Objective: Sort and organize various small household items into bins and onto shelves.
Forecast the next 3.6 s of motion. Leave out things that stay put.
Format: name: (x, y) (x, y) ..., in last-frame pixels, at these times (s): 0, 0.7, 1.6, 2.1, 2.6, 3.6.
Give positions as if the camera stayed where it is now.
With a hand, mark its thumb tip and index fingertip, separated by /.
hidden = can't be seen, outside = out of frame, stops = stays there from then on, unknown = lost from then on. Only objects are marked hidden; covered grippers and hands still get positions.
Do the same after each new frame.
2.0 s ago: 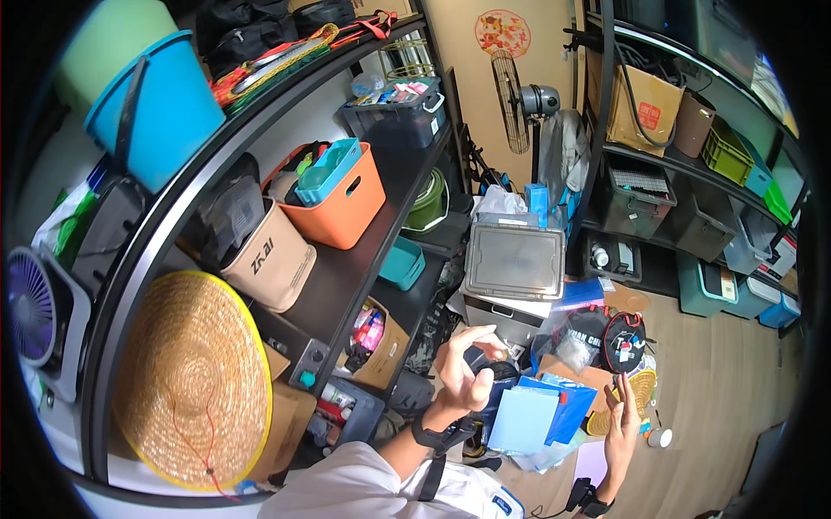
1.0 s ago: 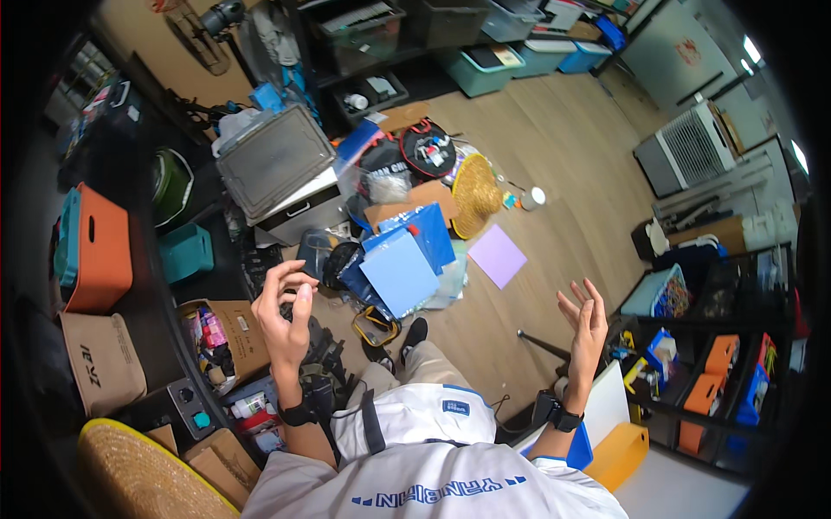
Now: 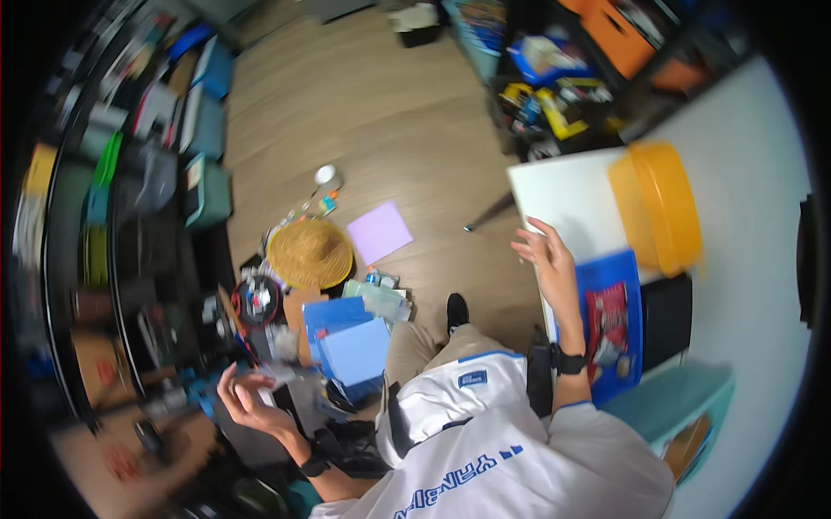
thin brush in clear sleeve: hidden (591, 324) (591, 324) (591, 324) (602, 316) (641, 438)
left hand: (233, 382)/(232, 361) (399, 156)/(400, 143) (569, 297)/(577, 294) (583, 301)/(587, 301) (587, 277)/(591, 281) (625, 320)/(657, 310)
right hand: (533, 232)/(527, 217) (584, 301)/(586, 303) (567, 410)/(558, 413) (567, 388)/(561, 392) (586, 373)/(587, 374) (627, 480)/(630, 474)

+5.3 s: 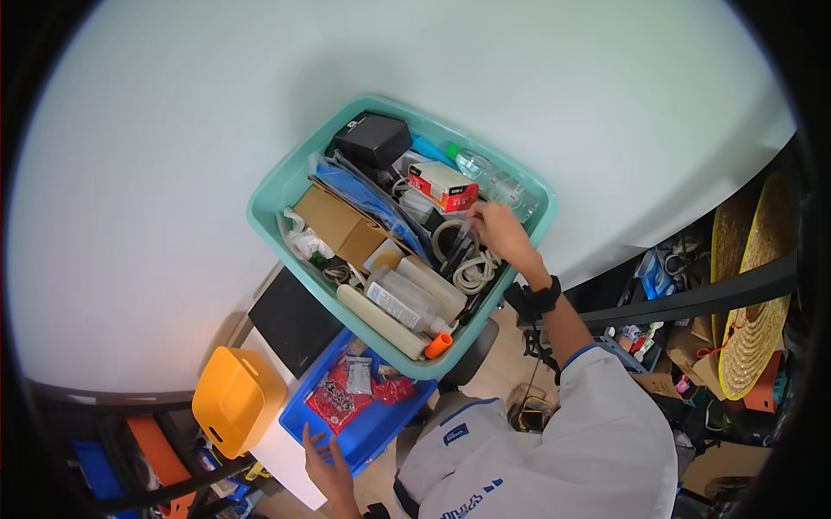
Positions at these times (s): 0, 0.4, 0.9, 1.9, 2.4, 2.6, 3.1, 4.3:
small silver snack packet: (358, 375) (358, 375) (358, 375) (358, 375) (363, 371) (363, 384) (325, 447) (255, 383)
left hand: (333, 437)/(306, 422) (333, 435)/(306, 421) (340, 430)/(314, 415) (370, 384)/(353, 378) (373, 381)/(352, 373) (366, 392)/(359, 387) (307, 449)/(336, 438) (252, 385)/(254, 390)
right hand: (475, 216)/(473, 213) (476, 226)/(471, 222) (472, 233)/(468, 229) (401, 430)/(385, 417) (394, 428)/(388, 412) (386, 420)/(381, 405) (329, 427)/(327, 418) (334, 423)/(337, 411)

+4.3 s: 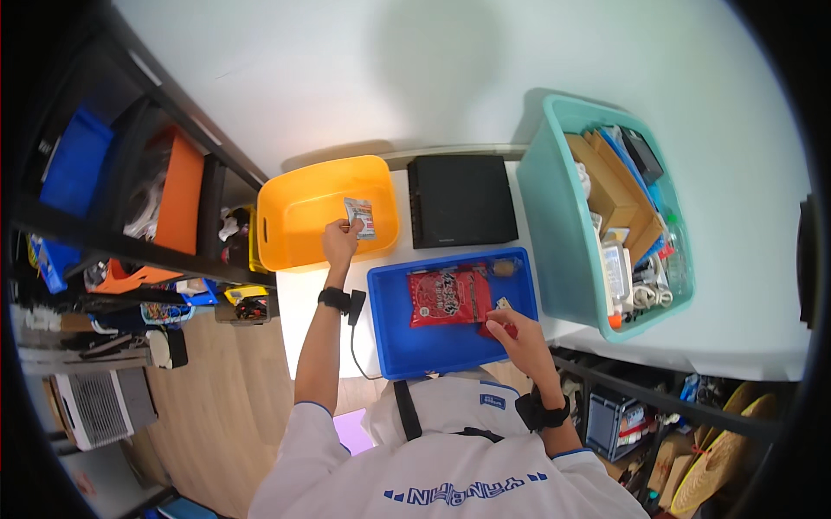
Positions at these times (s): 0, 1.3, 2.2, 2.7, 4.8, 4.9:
small silver snack packet: (360, 218) (383, 227) stops
large red food bag: (448, 296) (446, 294) (435, 325) (342, 231) stops
small red and yellow packet: (495, 328) (495, 328) hidden hidden (478, 330) (480, 329)
left hand: (359, 217)/(350, 222) (425, 304)/(408, 306) (400, 347)/(393, 325) (316, 254)/(309, 249) (465, 309)/(473, 322) (465, 308)/(473, 322)
right hand: (490, 322)/(491, 313) (477, 300)/(488, 295) (484, 345)/(498, 336) (383, 237)/(393, 231) (497, 336)/(501, 332) (497, 336)/(500, 333)

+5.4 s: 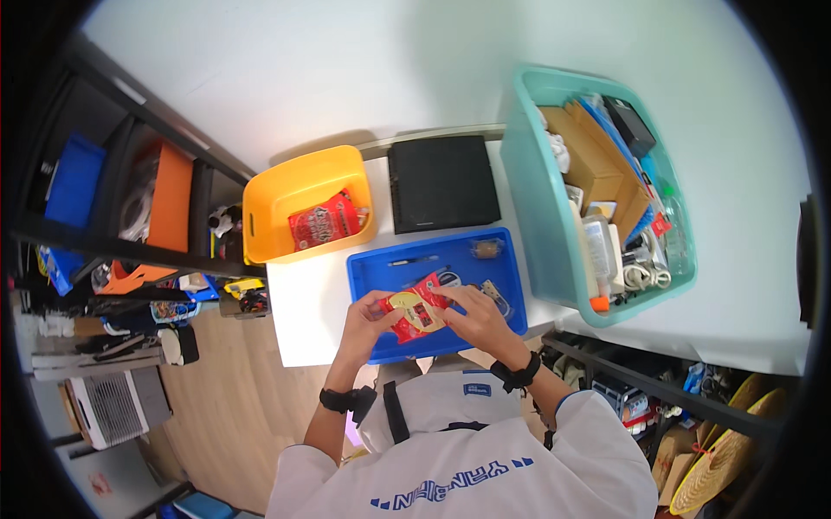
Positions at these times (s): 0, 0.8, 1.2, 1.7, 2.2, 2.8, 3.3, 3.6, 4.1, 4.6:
small red and yellow packet: (415, 310) (288, 232) (298, 251) (285, 242) stops
metal hinge: (490, 289) (490, 289) (490, 289) (490, 289) (490, 289) (490, 289) (481, 300) (484, 298) (484, 299) (479, 305)
left hand: (401, 307)/(398, 294) (284, 237)/(269, 230) (285, 246)/(287, 235) (271, 270)/(260, 256) (377, 314)/(372, 298) (427, 329)/(425, 312) (435, 339)/(431, 322) (432, 341)/(428, 325) (415, 332)/(410, 318) (394, 338)/(391, 325)
right hand: (444, 313)/(440, 307) (304, 242)/(303, 237) (315, 253)/(315, 255) (374, 225)/(373, 213) (488, 307)/(500, 277) (483, 307)/(496, 289) (471, 309)/(488, 295) (475, 298)/(487, 292) (486, 295)/(489, 292) (486, 305)/(491, 299)

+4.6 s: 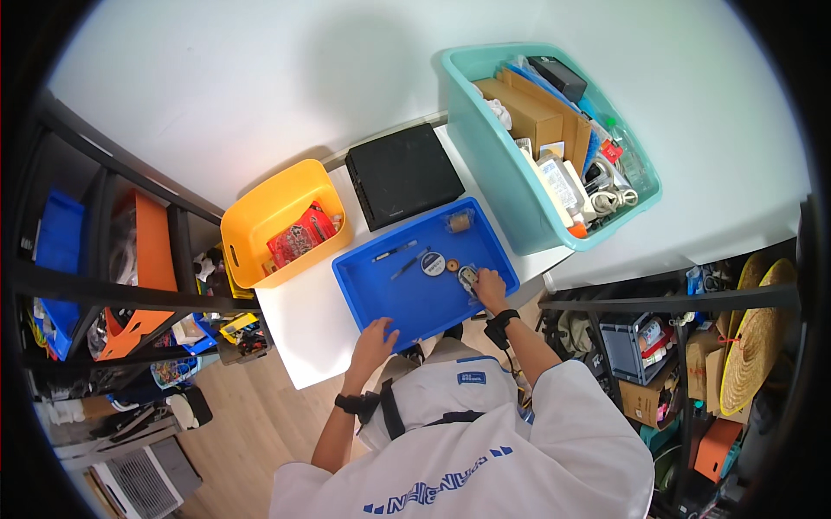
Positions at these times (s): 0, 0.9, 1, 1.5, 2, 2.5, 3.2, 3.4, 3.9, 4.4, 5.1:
metal hinge: (469, 276) (408, 317) (406, 312) (410, 311) (449, 297) (445, 295) (418, 315) (423, 310) (371, 341) (358, 354) (244, 432)
metal hinge: hidden (476, 283) (476, 283) (467, 281) (448, 313) (440, 309) (415, 327) (420, 321) (400, 335) (378, 350) (279, 413)
small round brown spool: (452, 265) (452, 265) (452, 265) (452, 265) (452, 265) (452, 265) (433, 285) (428, 300) (386, 335) (370, 344) (271, 410)
left hand: (397, 328)/(391, 318) (406, 316)/(406, 315) (400, 317)/(400, 313) (412, 317)/(408, 307) (444, 297)/(444, 299) (435, 294)/(436, 295) (405, 312)/(409, 311) (406, 308)/(412, 305) (371, 324)/(383, 318) (372, 343)/(376, 328) (270, 413)/(273, 391)
right hand: (475, 279)/(479, 272) (466, 286)/(469, 280) (473, 281)/(477, 277) (463, 286)/(468, 284) (450, 306)/(455, 304) (461, 283)/(467, 272) (439, 287)/(432, 269) (434, 309)/(421, 290) (392, 345)/(379, 322) (400, 341)/(392, 306) (351, 349)/(349, 339)

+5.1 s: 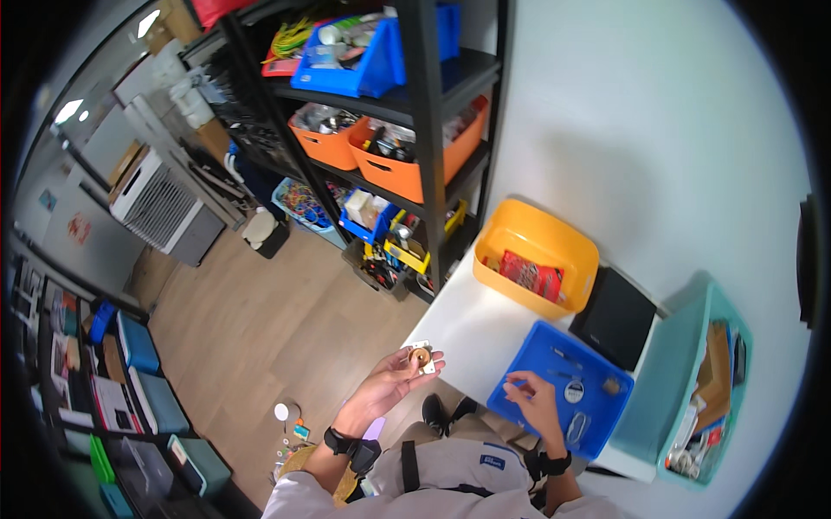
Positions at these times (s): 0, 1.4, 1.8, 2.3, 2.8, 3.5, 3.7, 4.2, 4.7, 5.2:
white cable in clear bag: (578, 427) (578, 427) (578, 427) (578, 427) (578, 427) (573, 416) (574, 420) (590, 442) (519, 429) (357, 289)
left hand: (418, 356)/(430, 344) (373, 143)/(378, 131) (357, 144)/(358, 129) (376, 259)/(380, 247) (477, 372)/(482, 358) (480, 396)/(488, 379) (487, 397)/(494, 382) (558, 398)/(564, 390) (489, 405)/(501, 403) (334, 293)/(346, 286)
right hand: (508, 385)/(511, 376) (411, 324)/(420, 322) (423, 340)/(432, 339) (498, 396)/(508, 393) (568, 430)/(584, 429) (556, 417)/(578, 420) (571, 411)/(576, 419) (598, 430)/(568, 433) (529, 410)/(501, 439) (396, 331)/(387, 311)

